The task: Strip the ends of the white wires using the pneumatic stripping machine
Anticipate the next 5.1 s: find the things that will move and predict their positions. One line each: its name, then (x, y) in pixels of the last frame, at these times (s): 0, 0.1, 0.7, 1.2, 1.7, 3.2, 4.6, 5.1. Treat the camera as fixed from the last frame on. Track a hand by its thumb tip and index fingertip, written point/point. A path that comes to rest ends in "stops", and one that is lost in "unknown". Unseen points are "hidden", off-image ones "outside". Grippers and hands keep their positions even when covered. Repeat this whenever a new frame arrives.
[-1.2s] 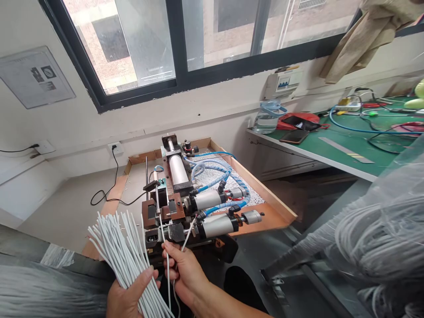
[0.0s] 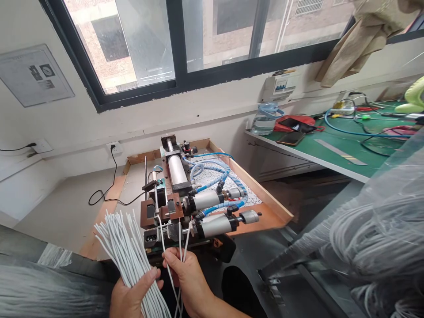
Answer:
large bundle of white wires: (131, 263) (131, 263) (131, 263) (128, 268) (119, 275) (119, 270) (118, 263) (119, 264)
small bunch of white wires: (182, 261) (182, 260) (181, 257) (181, 260) (181, 290) (179, 275) (179, 261) (181, 265)
left hand: (155, 267)/(151, 268) (155, 267)/(150, 267) (154, 267)/(148, 268) (151, 268)/(145, 267) (136, 265)/(138, 260) (145, 269)/(140, 266) (144, 261)/(137, 258) (145, 260)/(139, 257)
right hand: (165, 249)/(165, 261) (165, 249)/(166, 260) (164, 248)/(168, 255) (163, 250)/(168, 262) (163, 298)/(160, 311) (158, 279)/(163, 294) (163, 254)/(164, 268) (161, 263)/(164, 278)

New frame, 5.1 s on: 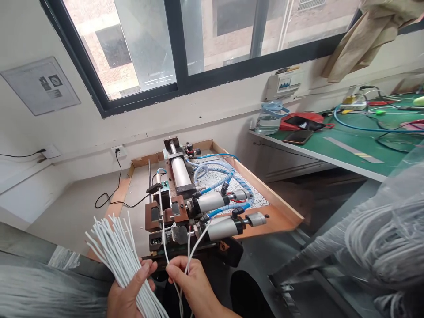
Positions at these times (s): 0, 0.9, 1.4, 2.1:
large bundle of white wires: (125, 267) outside outside outside
small bunch of white wires: (187, 269) (204, 309) (232, 296) outside
left hand: (150, 263)/(145, 260) outside outside outside
right hand: (167, 267)/(170, 282) outside (215, 286)/(223, 310) outside

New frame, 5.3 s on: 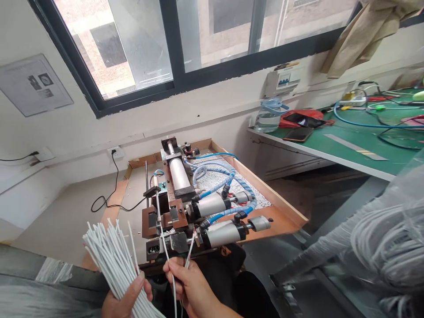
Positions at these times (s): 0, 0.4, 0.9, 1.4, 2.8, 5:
large bundle of white wires: (121, 272) (130, 294) outside outside outside (132, 279)
small bunch of white wires: (187, 265) (189, 314) outside outside outside hidden
left hand: (145, 272)/(139, 273) (153, 287)/(150, 282) outside outside outside (153, 280)/(153, 276)
right hand: (170, 259)/(166, 272) outside outside outside outside unknown

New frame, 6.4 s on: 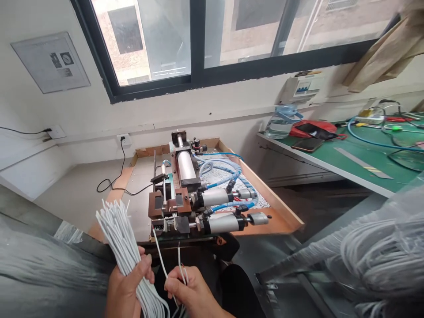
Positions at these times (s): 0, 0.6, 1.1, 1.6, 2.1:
large bundle of white wires: (129, 258) (146, 283) (161, 315) outside outside
small bunch of white wires: (184, 275) (178, 307) outside outside outside
left hand: (149, 255)/(145, 252) (167, 293)/(163, 282) outside outside outside
right hand: (165, 275)/(169, 291) (163, 315)/outside outside outside outside

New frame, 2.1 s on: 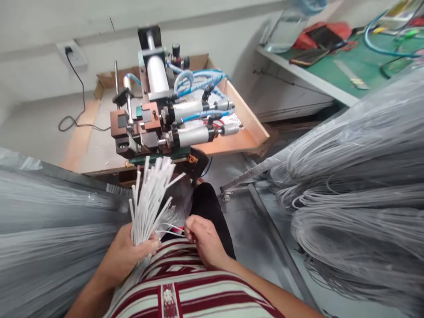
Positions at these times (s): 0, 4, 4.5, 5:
large bundle of white wires: (146, 219) hidden hidden (90, 174)
small bunch of white wires: (179, 231) (153, 167) (147, 166) (149, 159)
right hand: (185, 223)/(186, 236) (133, 166)/(134, 174) (123, 162)/(126, 175) (130, 153)/(132, 165)

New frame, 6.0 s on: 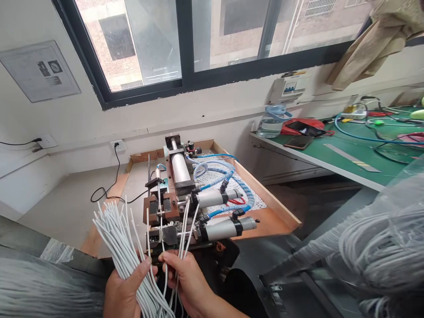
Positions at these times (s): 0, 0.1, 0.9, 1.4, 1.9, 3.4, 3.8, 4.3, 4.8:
large bundle of white wires: (129, 258) (128, 258) (129, 263) (129, 260) (132, 262) (133, 267) (132, 267) (136, 267) (130, 269)
small bunch of white wires: (181, 256) (178, 256) (185, 257) (175, 266) (184, 261) (178, 265) (184, 260) (182, 265) (182, 257)
left hand: (151, 257)/(143, 253) (153, 259)/(145, 254) (152, 263)/(143, 257) (151, 259)/(145, 255) (148, 261)/(148, 260) (154, 274)/(150, 268) (153, 270)/(149, 265) (154, 269)/(152, 265) (149, 269)/(146, 268)
right hand: (163, 251)/(160, 259) (160, 254)/(156, 263) (167, 252)/(163, 261) (154, 273)/(157, 280) (165, 256)/(164, 268) (158, 268)/(161, 274) (167, 251)/(168, 262) (163, 259)/(163, 270) (166, 249)/(164, 257)

